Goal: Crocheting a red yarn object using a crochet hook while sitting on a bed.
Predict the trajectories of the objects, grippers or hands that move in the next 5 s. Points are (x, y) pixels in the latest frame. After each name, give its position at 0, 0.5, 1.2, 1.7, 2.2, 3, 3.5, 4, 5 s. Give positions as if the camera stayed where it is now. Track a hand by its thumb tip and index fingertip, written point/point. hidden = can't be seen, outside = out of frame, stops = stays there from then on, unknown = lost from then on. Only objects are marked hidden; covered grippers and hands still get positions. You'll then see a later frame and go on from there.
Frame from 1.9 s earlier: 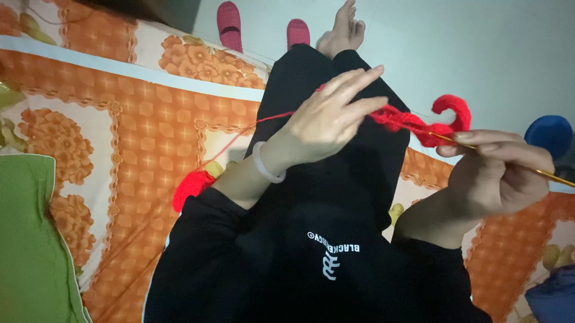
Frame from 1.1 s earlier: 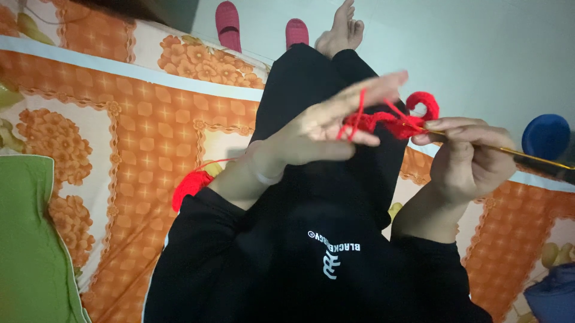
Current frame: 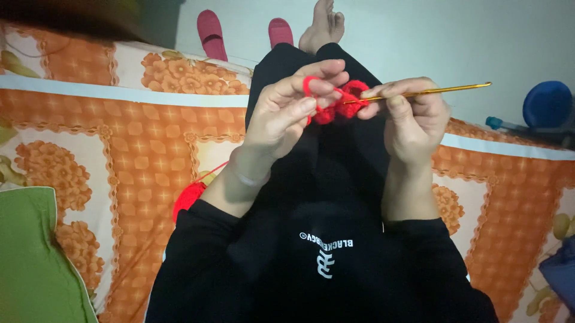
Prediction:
gold crochet hook: (419, 92) (394, 97) (387, 115) (393, 93) (414, 101) (424, 113) (416, 105) (395, 104) (390, 103)
red crocheted piece: (346, 101) (337, 109) (342, 119) (340, 110) (365, 111) (375, 118) (375, 118) (353, 120) (335, 114)
left hand: (316, 99)/(330, 91) (359, 119)/(328, 55) (324, 111)/(334, 65) (331, 97)/(341, 72) (336, 119)/(343, 91) (336, 139)/(324, 155) (330, 123)/(341, 88) (345, 111)/(326, 54) (342, 112)/(319, 55)
right hand: (395, 94)/(386, 92) (375, 95)/(371, 93) (370, 105)/(362, 103) (371, 93)/(362, 97) (395, 91)/(389, 94) (404, 100)/(399, 101) (399, 96)/(395, 97) (377, 98)/(371, 100) (375, 101)/(371, 101)

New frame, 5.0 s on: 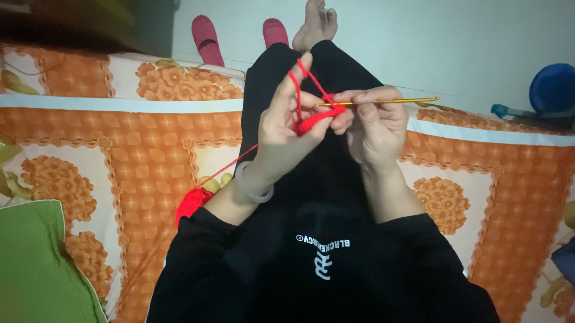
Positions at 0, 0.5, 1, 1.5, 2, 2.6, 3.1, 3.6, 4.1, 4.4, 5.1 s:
gold crochet hook: (378, 102) (375, 99) (381, 116) (382, 102) (385, 95) (401, 117) (392, 143) (346, 151) (344, 140) (356, 141) (380, 105)
red crocheted piece: (323, 117) (319, 112) (321, 110) (322, 112) (320, 114) (317, 113) (320, 112) (320, 113) (319, 107) (313, 102) (313, 112)
left hand: (331, 115)/(302, 60) (318, 108)/(300, 57) (318, 112)/(287, 62) (318, 107)/(301, 58) (322, 110)/(303, 57) (321, 109)/(299, 62) (327, 116)/(293, 61) (315, 111)/(303, 61) (323, 113)/(279, 60) (325, 110)/(292, 72) (320, 113)/(297, 60)
right hand: (363, 102)/(359, 101) (367, 100)/(361, 99) (367, 115)/(362, 108) (376, 101)/(369, 100) (377, 97)/(373, 97) (381, 113)/(373, 110) (400, 140)/(363, 130) (334, 131)/(331, 138) (332, 125)/(330, 126) (343, 139)/(330, 126) (371, 104)/(361, 105)

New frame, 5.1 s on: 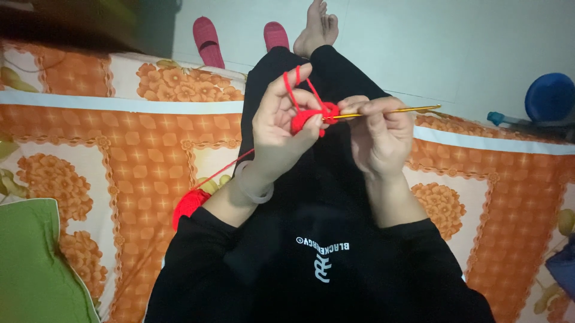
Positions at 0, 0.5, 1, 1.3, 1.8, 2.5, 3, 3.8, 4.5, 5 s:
gold crochet hook: (383, 112) (375, 111) (363, 103) (374, 101) (380, 109) (382, 113) (392, 113) (395, 116) (376, 117) (375, 137)
left hand: (324, 119)/(302, 66) (323, 120)/(311, 70) (327, 117)/(309, 66) (326, 117)/(308, 66) (331, 121)/(314, 70) (332, 122)/(315, 73) (328, 122)/(310, 71) (329, 124)/(314, 73) (343, 128)/(327, 86) (338, 123)/(322, 88)
right hand: (373, 110)/(364, 112) (364, 112)/(358, 110) (360, 102)/(355, 98) (370, 102)/(363, 97) (371, 108)/(364, 106) (364, 113)/(364, 111) (379, 113)/(376, 112) (377, 116)/(372, 117) (364, 113)/(363, 110) (353, 130)/(357, 126)

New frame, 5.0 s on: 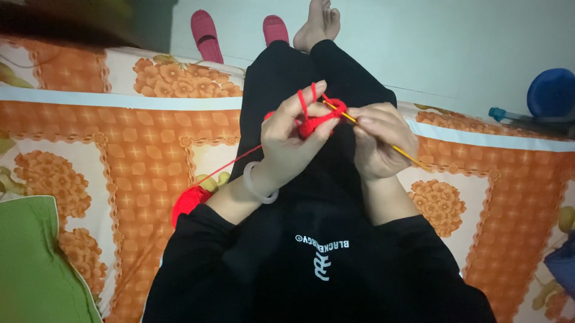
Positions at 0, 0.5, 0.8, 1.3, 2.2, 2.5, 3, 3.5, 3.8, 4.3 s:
gold crochet hook: (376, 135) (362, 144) (357, 143) (363, 147) (380, 133) (393, 128) (396, 120) (370, 119) (376, 106) (377, 102)
red crocheted piece: (322, 117) (323, 114) (322, 111) (317, 114) (315, 113) (312, 115) (312, 127) (317, 122) (323, 124) (325, 124)
left hand: (337, 120)/(321, 84) (337, 120)/(311, 81) (330, 114)/(305, 72) (334, 117)/(315, 90) (327, 116)/(312, 71) (325, 117)/(320, 78) (322, 123)/(325, 87) (332, 121)/(328, 93) (331, 124)/(325, 93) (338, 122)/(311, 54)
right hand: (353, 128)/(357, 123) (336, 130)/(341, 128) (333, 133)/(337, 131) (332, 127)/(338, 127) (361, 123)/(358, 124) (378, 121)/(370, 125) (386, 118)/(380, 122) (358, 119)/(357, 115) (371, 107)/(369, 106) (373, 109)/(372, 105)

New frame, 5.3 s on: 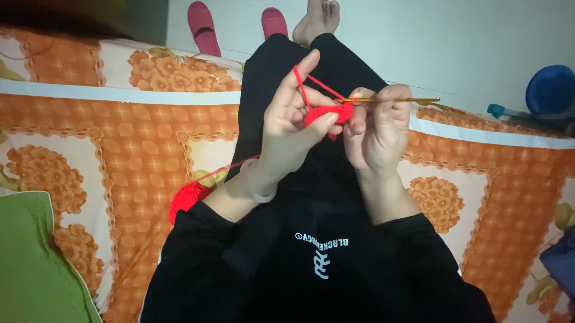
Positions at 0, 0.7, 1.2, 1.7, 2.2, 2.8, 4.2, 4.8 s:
gold crochet hook: (387, 100) (405, 103) (404, 134) (402, 126) (384, 141) (366, 144) (377, 120) (383, 131)
red crocheted piece: (330, 114) (326, 113) (324, 110) (330, 108) (327, 111) (315, 105) (323, 108) (328, 109)
left hand: (333, 114)/(314, 55) (328, 108)/(313, 58) (331, 112)/(307, 65) (329, 110)/(308, 56) (328, 110)/(306, 56) (325, 108)/(295, 65) (332, 107)/(317, 69) (330, 110)/(311, 60)
right hand: (386, 103)/(381, 98) (392, 103)/(385, 104) (382, 123)/(371, 122) (381, 116)/(376, 115) (374, 131)/(359, 131) (362, 137)/(339, 127) (369, 119)/(363, 110) (373, 124)/(367, 118)

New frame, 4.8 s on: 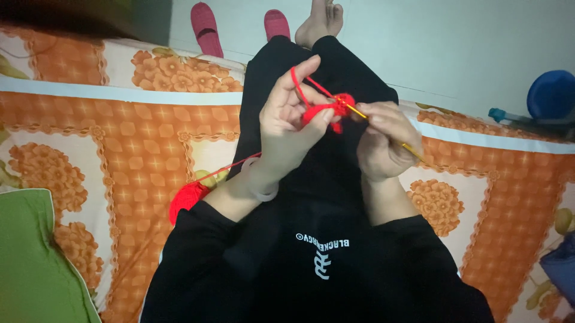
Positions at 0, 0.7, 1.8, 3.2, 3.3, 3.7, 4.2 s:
gold crochet hook: (385, 133) (410, 130) (402, 137) (408, 126) (410, 119) (376, 115) (400, 99)
red crocheted piece: (330, 110) (323, 123) (315, 123) (315, 124) (314, 124) (321, 120) (327, 113)
left hand: (331, 112)/(314, 61) (328, 122)/(326, 71) (325, 121)/(333, 72) (330, 130)/(335, 79) (327, 127)/(336, 80) (339, 126)/(341, 83) (332, 116)/(332, 82)
right hand: (374, 125)/(369, 120) (395, 126)/(386, 130) (385, 130)/(375, 129) (389, 120)/(377, 123) (394, 115)/(383, 118) (367, 114)/(364, 113) (393, 99)/(385, 96)

